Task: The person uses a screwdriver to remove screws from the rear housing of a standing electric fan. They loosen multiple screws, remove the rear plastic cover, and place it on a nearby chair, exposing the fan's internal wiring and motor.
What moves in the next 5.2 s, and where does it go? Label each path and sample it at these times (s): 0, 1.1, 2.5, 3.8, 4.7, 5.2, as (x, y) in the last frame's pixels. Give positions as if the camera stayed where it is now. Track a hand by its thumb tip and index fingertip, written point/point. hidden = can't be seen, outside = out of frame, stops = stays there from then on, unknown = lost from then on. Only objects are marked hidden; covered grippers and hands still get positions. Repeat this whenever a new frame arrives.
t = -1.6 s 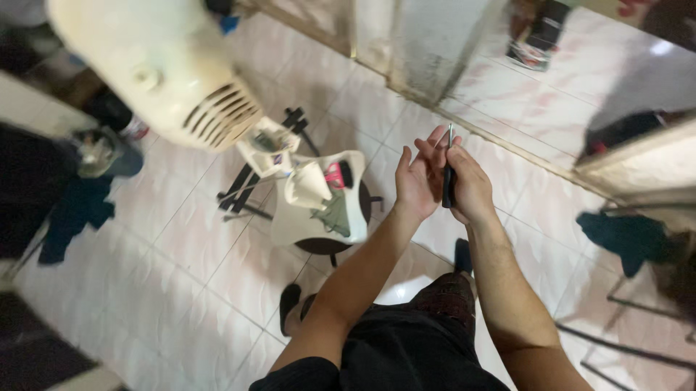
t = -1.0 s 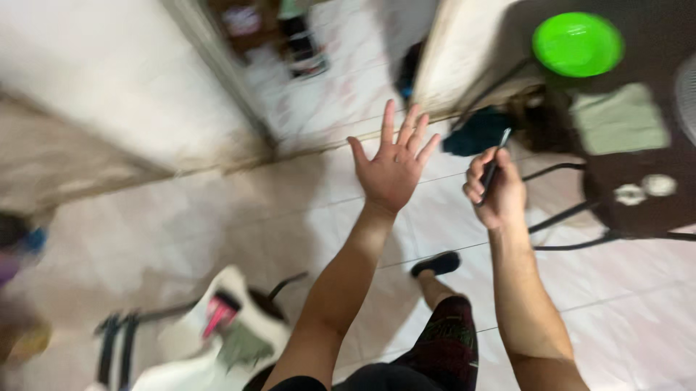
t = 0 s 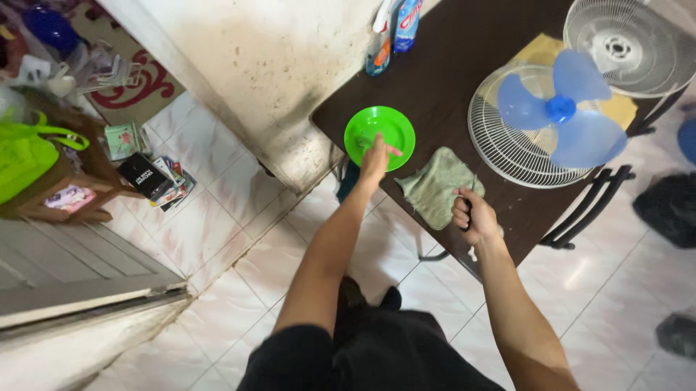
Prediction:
black-handled screwdriver: (469, 202) (458, 185) (209, 365) outside outside outside
left hand: (379, 134)/(399, 155) (384, 137)/(379, 142) outside outside outside outside
right hand: (464, 191)/(458, 193) (457, 174)/(450, 176) (201, 359)/(212, 372) outside outside outside

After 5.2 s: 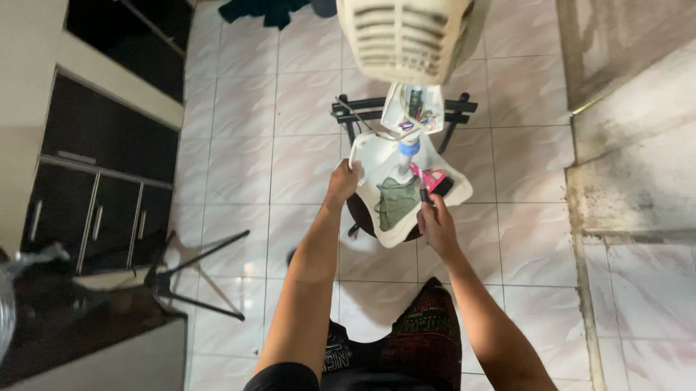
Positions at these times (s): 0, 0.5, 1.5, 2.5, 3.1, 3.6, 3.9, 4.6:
black-handled screwdriver: (423, 193) (406, 179) (412, 179) (410, 178) (411, 172) (414, 169) (409, 161) (411, 169)
white plastic fan housing cover: (371, 159) (377, 147) (357, 145) (357, 150) hidden hidden hidden hidden
left hand: (358, 160)/(354, 163) (378, 174)/(375, 153) (405, 162)/(395, 124) (412, 164)/(403, 137) (390, 115)/(403, 108) (394, 109)/(413, 106) (393, 102)/(412, 99) (390, 109)/(406, 107)
right hand: (424, 205)/(421, 201) (401, 191)/(401, 184) (410, 190)/(408, 186) (408, 188)/(411, 185) (413, 173)/(403, 180) (419, 163)/(406, 173) (405, 163)/(410, 173) (402, 163)/(411, 168)

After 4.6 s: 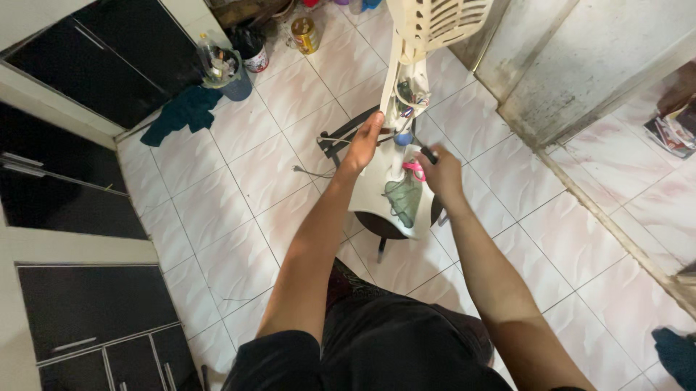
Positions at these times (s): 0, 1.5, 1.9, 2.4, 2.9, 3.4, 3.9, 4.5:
left hand: (379, 116)/(384, 111) (405, 145)/(412, 138) (412, 140)/(417, 138) (383, 135)/(374, 123) (389, 122)/(387, 110) (390, 122)/(387, 110) (391, 123)/(389, 111) (406, 144)/(412, 143)
right hand: (417, 151)/(425, 152) (429, 167)/(426, 173) (426, 161)/(422, 167) (427, 153)/(430, 152) (430, 149)/(433, 147) (425, 156)/(436, 151) (431, 154)/(439, 147) (427, 152)/(433, 152)

